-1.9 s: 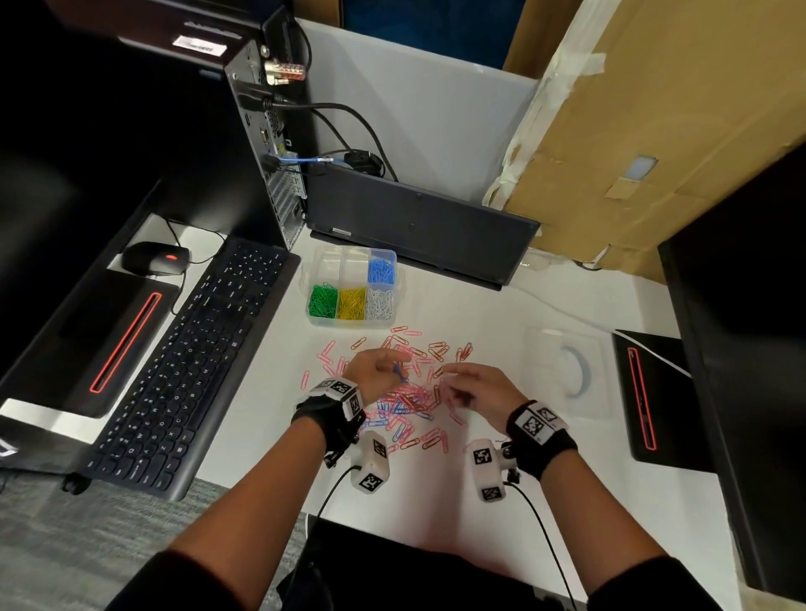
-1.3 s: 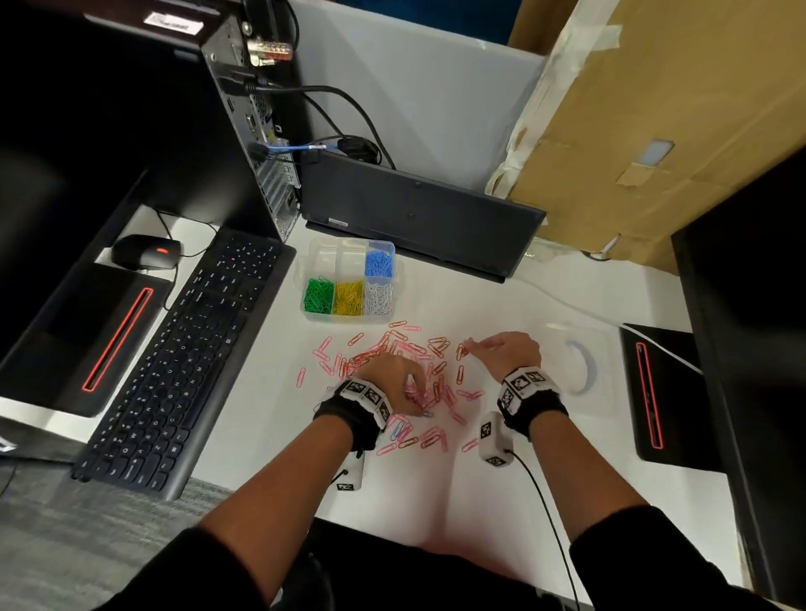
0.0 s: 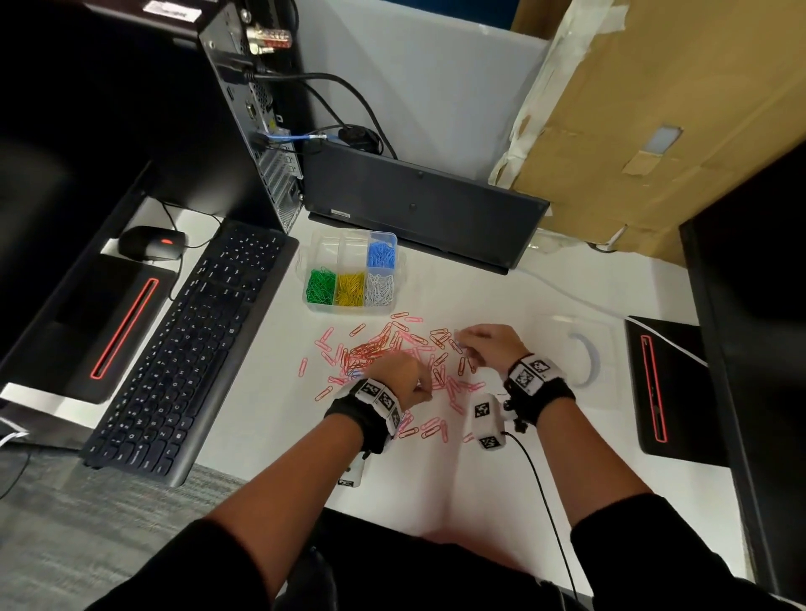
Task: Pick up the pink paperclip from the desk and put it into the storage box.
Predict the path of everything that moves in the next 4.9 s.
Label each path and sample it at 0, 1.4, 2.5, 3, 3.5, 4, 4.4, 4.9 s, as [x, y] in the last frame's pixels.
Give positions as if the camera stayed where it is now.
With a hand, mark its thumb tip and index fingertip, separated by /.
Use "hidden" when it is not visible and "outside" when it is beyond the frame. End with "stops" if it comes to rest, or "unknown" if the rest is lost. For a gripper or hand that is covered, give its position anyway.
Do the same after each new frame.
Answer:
bunch of blue paperclips: hidden hidden [379, 390] [396, 379] [403, 393] [371, 394] [392, 391] [420, 387]
left hand: [432, 392]/[432, 389] [385, 408]/[383, 407] [320, 391]/[331, 402] [352, 401]/[349, 408] [356, 409]/[351, 405] [345, 408]/[340, 411] [332, 397]/[324, 400] [363, 411]/[363, 399]
right hand: [456, 336]/[456, 343] [395, 415]/[396, 413] [367, 396]/[366, 395] [380, 383]/[383, 388] [389, 370]/[378, 377] [353, 417]/[358, 398] [348, 403]/[355, 400] [398, 388]/[398, 396]

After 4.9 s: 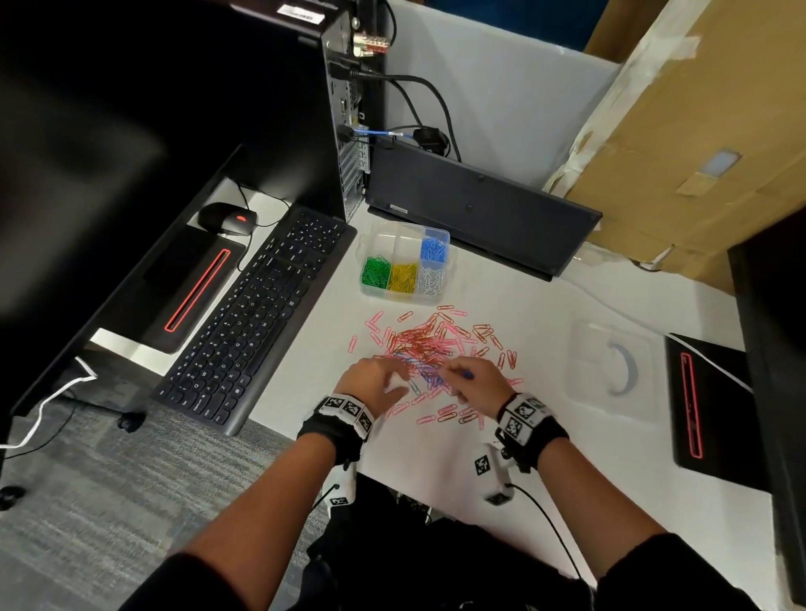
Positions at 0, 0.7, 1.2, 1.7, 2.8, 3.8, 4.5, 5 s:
bunch of blue paperclips: [462, 373] [466, 360] [469, 365] [471, 370] [487, 384] [458, 379] [472, 384] [467, 381]
left hand: [406, 389]/[407, 379] [417, 382]/[418, 382] [417, 380]/[412, 382] [401, 357]/[395, 366] [428, 374]/[428, 378] [412, 363]/[402, 373] [414, 360]/[407, 385] [385, 364]/[387, 366]
right hand: [441, 372]/[440, 380] [443, 357]/[439, 357] [430, 374]/[441, 378] [460, 373]/[460, 370] [477, 360]/[473, 371] [441, 382]/[452, 379] [465, 363]/[459, 365] [468, 346]/[459, 361]

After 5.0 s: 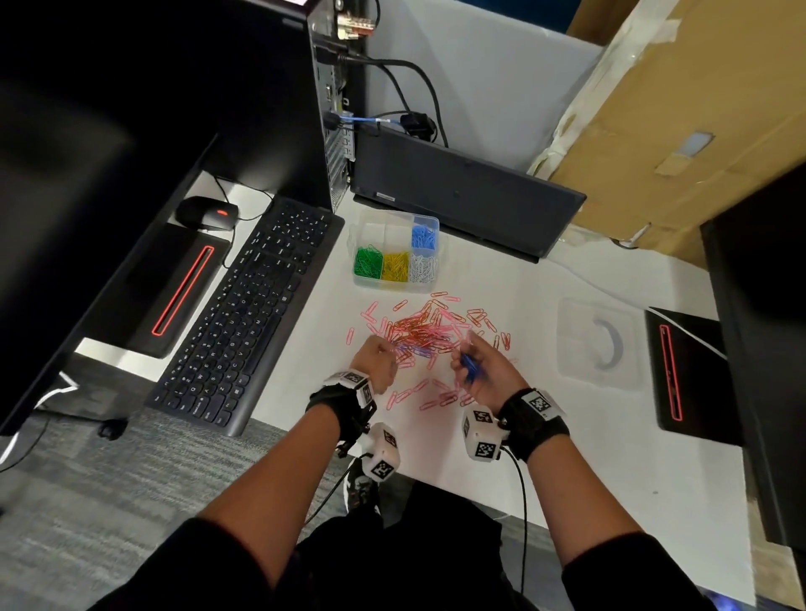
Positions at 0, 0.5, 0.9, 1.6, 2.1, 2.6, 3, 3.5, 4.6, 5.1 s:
bunch of blue paperclips: [469, 365] [438, 345] [458, 334] [434, 356] [460, 368] [457, 366] [432, 357] [467, 380] hidden [454, 337]
small bunch of blue paperclips: hidden hidden hidden hidden hidden [378, 341] [373, 344] hidden [392, 334] [396, 336]
left hand: [386, 354]/[388, 356] [410, 346]/[406, 334] [409, 339]/[405, 336] [389, 336]/[398, 335] [402, 346]/[397, 348] [392, 344]/[383, 352] [386, 337]/[378, 352] [400, 334]/[419, 341] [408, 327]/[406, 337] [396, 337]/[418, 332]
right hand: [467, 332]/[459, 347] [422, 351]/[422, 331] [435, 335]/[436, 331] [426, 359]/[425, 357] [446, 346]/[444, 355] [440, 338]/[439, 351] [405, 364]/[414, 367] [450, 363]/[442, 356] [467, 358]/[476, 367] [447, 334]/[441, 332]

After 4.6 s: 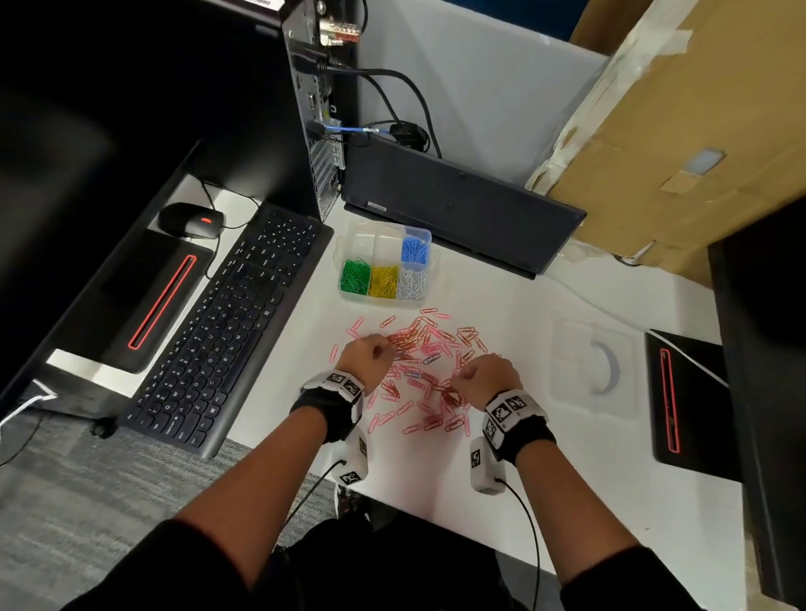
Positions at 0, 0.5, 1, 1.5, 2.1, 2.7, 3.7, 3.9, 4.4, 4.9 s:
bunch of blue paperclips: hidden [441, 357] [462, 383] [443, 368] [451, 339] [461, 308] [421, 230] [412, 239] hidden hidden
small bunch of blue paperclips: [377, 353] [381, 355] [380, 356] [367, 355] [359, 356] hidden [386, 246] hidden hidden hidden
left hand: [393, 346]/[391, 356] [381, 355]/[403, 351] [392, 360]/[395, 359] [379, 350]/[375, 358] [372, 349]/[359, 364] [383, 280]/[400, 276] [395, 247]/[405, 248] [412, 271]/[406, 276] [418, 269]/[405, 275] [416, 244]/[411, 251]
right hand: [454, 380]/[462, 391] [433, 354]/[428, 352] [447, 364]/[445, 366] [418, 375]/[423, 373] [427, 370]/[425, 374] [446, 288]/[451, 302] [422, 233]/[415, 234] [422, 246]/[406, 237] [472, 284]/[488, 263] [459, 290]/[477, 263]

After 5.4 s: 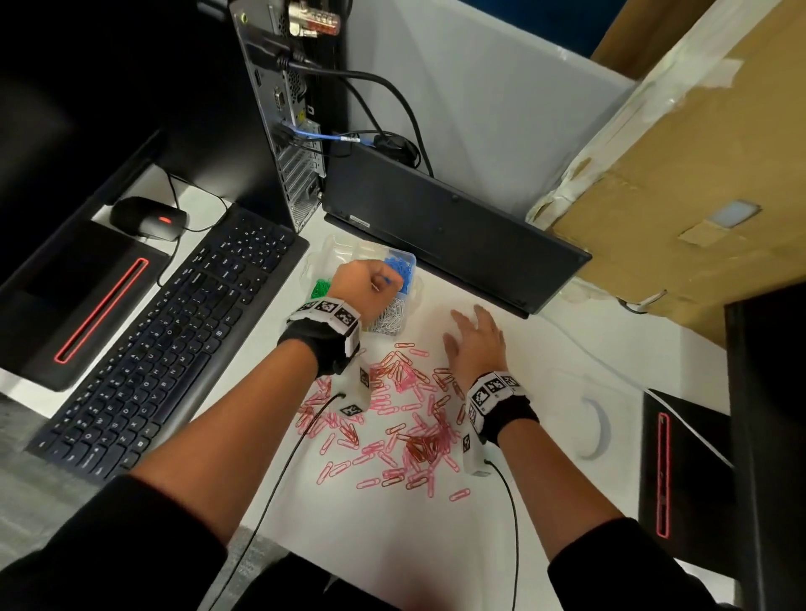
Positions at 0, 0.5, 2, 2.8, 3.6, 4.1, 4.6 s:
bunch of pink paperclips: hidden hidden hidden [416, 411] [418, 376] [421, 383] [421, 417]
left hand: [397, 284]/[398, 284] [283, 368]/[283, 354] [315, 377]/[307, 340] [312, 375]/[332, 361] [318, 373]/[329, 365] [302, 378]/[319, 378] [312, 400]/[311, 403]
right hand: [449, 333]/[453, 312] [412, 363]/[415, 367] [372, 410]/[375, 397] [409, 413]/[408, 402] [391, 383]/[411, 369] [402, 382]/[411, 392] [420, 399]/[415, 385]

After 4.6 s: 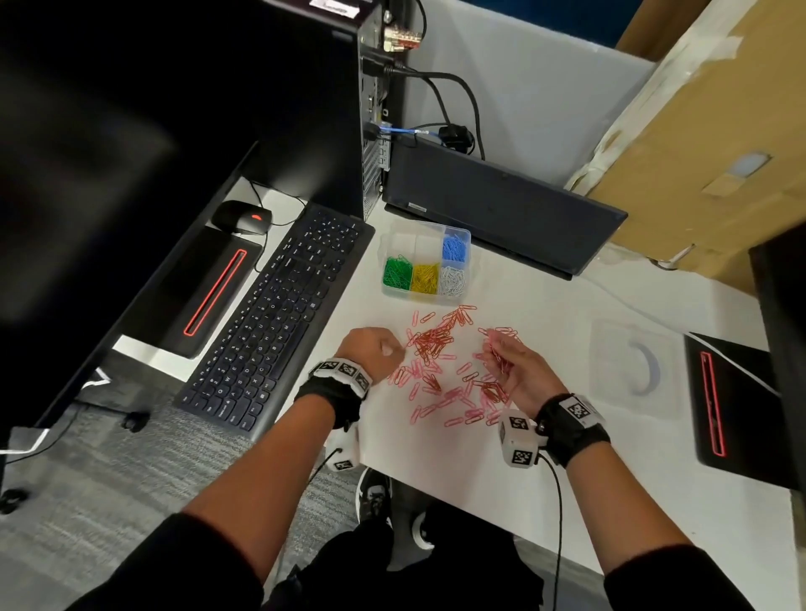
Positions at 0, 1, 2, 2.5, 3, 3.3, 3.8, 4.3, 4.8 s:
bunch of pink paperclips: [496, 359] hidden [459, 375] [430, 366] [435, 369] [448, 370] [475, 370] [456, 377] [435, 384]
left hand: [403, 350]/[400, 354] [413, 366]/[408, 362] [383, 335]/[376, 342] [392, 359]/[378, 361] [400, 371]/[397, 372] [395, 363]/[394, 369] [388, 338]/[405, 350] [400, 339]/[396, 370] [422, 361]/[413, 366]
right hand: [494, 343]/[487, 334] [423, 426]/[414, 411] [452, 344]/[439, 356] [408, 365]/[418, 362] [420, 370]/[426, 376] [426, 373]/[429, 381] [472, 355]/[475, 362] [429, 377]/[428, 372] [423, 384]/[427, 383]

